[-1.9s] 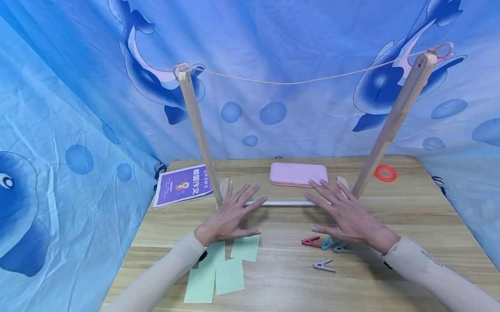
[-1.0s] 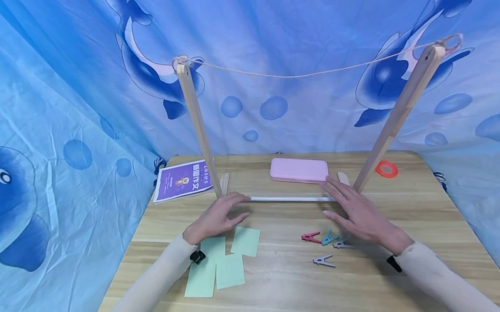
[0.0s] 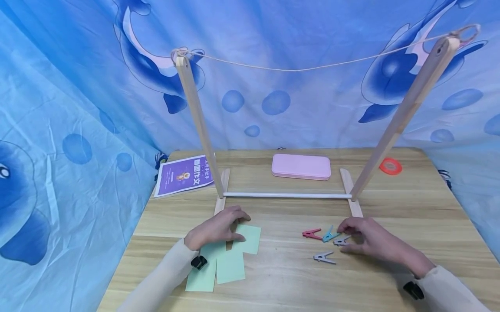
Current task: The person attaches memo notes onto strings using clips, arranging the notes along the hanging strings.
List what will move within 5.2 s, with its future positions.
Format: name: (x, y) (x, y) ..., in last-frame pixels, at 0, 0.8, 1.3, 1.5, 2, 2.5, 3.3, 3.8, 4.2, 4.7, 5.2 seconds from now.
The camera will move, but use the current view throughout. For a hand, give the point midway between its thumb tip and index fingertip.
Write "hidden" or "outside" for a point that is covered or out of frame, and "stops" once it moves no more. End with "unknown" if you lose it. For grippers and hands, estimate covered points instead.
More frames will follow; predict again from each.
green memo note: (247, 239) (246, 238) (248, 229) (251, 224) (253, 209) (254, 188) (257, 143) (253, 120) (244, 105) (237, 93) (230, 84)
grey clothespin: (341, 242) (341, 240) (345, 231) (343, 224) (334, 205) (323, 182) (298, 135) (282, 109) (265, 87) (241, 48) (223, 32)
left hand: (243, 233) (238, 235) (238, 226) (238, 224) (238, 203) (235, 189) (236, 150) (233, 129) (226, 116) (219, 106) (212, 99)
right hand: (337, 244) (341, 245) (342, 234) (341, 225) (330, 208) (321, 184) (297, 134) (285, 106) (267, 80) (242, 35) (222, 15)

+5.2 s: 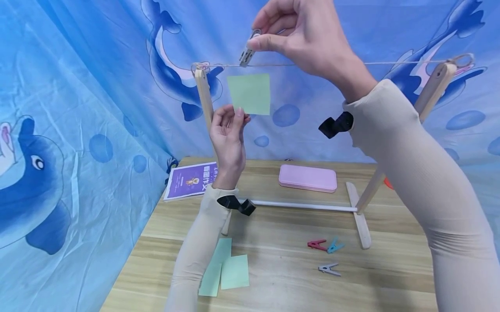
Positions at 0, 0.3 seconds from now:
green memo note: (250, 94) (241, 88)

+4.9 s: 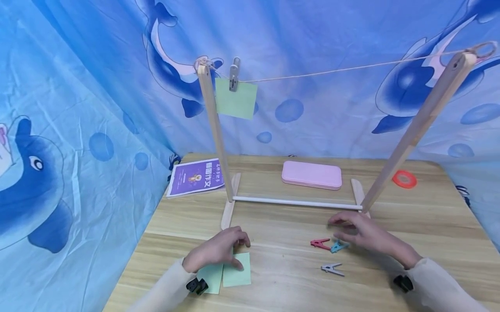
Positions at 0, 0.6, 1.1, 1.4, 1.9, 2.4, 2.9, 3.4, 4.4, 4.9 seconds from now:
green memo note: (237, 270) (237, 270) (237, 270) (237, 270) (237, 270) (238, 271) (241, 267) (245, 253) (258, 216) (263, 200)
turquoise clothespin: (337, 246) (337, 246) (337, 246) (337, 246) (337, 246) (339, 244) (339, 242) (342, 235) (335, 217) (330, 202)
left hand: (241, 260) (238, 265) (237, 267) (235, 269) (236, 269) (238, 259) (239, 254) (239, 242) (240, 220) (243, 207)
right hand: (328, 232) (329, 237) (330, 241) (331, 242) (332, 244) (339, 246) (340, 245) (342, 237) (337, 219) (334, 203)

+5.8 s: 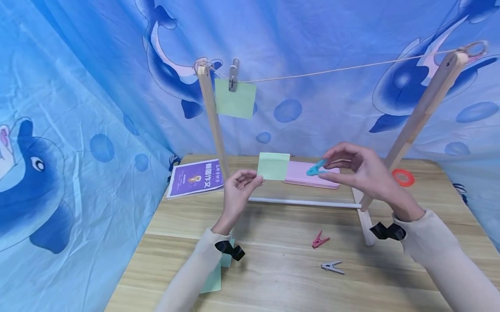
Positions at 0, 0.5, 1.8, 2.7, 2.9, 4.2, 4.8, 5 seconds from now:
green memo note: (273, 166) (274, 152) (281, 114) (278, 98) (278, 98) (278, 102) stops
turquoise clothespin: (316, 169) (318, 154) (297, 89) (277, 67) (275, 70) (276, 80) stops
left hand: (255, 177) (257, 163) (262, 130) (259, 115) (259, 115) (257, 117) stops
right hand: (322, 169) (323, 153) (304, 80) (276, 50) (274, 54) (269, 69) (271, 73) (273, 72)

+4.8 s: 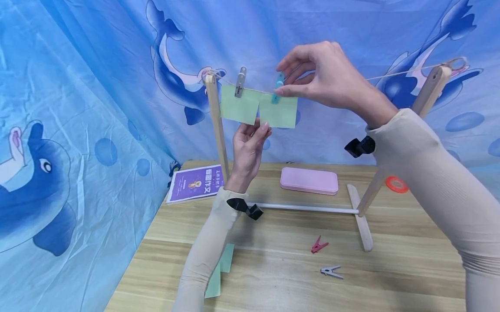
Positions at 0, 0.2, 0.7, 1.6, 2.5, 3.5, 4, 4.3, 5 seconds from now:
green memo note: (227, 258) (227, 258) (227, 258) (227, 258) (227, 258) (227, 258) (227, 258) (223, 248) (222, 243)
left hand: (258, 122) (258, 123) (258, 129) (258, 162) (242, 209) (215, 241) (212, 245) (211, 245) (209, 242)
right hand: (275, 81) (277, 80) (296, 76) (326, 152) (327, 210) (318, 237) stops

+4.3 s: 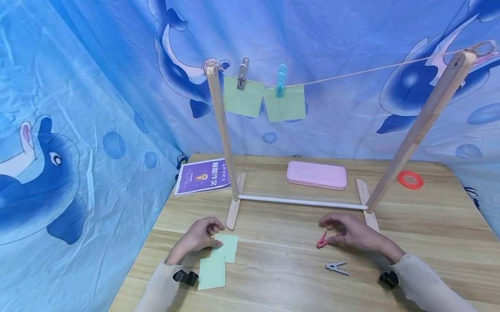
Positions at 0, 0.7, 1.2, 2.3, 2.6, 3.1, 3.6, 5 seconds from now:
green memo note: (224, 248) (222, 243) (222, 242) (233, 233) (239, 227) (257, 215) (274, 200) (313, 155)
red clothespin: (322, 241) (322, 241) (323, 240) (320, 228) (322, 225) (320, 215) (321, 204) (338, 149)
left hand: (217, 239) (214, 236) (213, 239) (217, 231) (222, 228) (241, 215) (258, 202) (295, 162)
right hand: (321, 235) (321, 236) (321, 237) (320, 232) (321, 228) (319, 219) (323, 208) (345, 150)

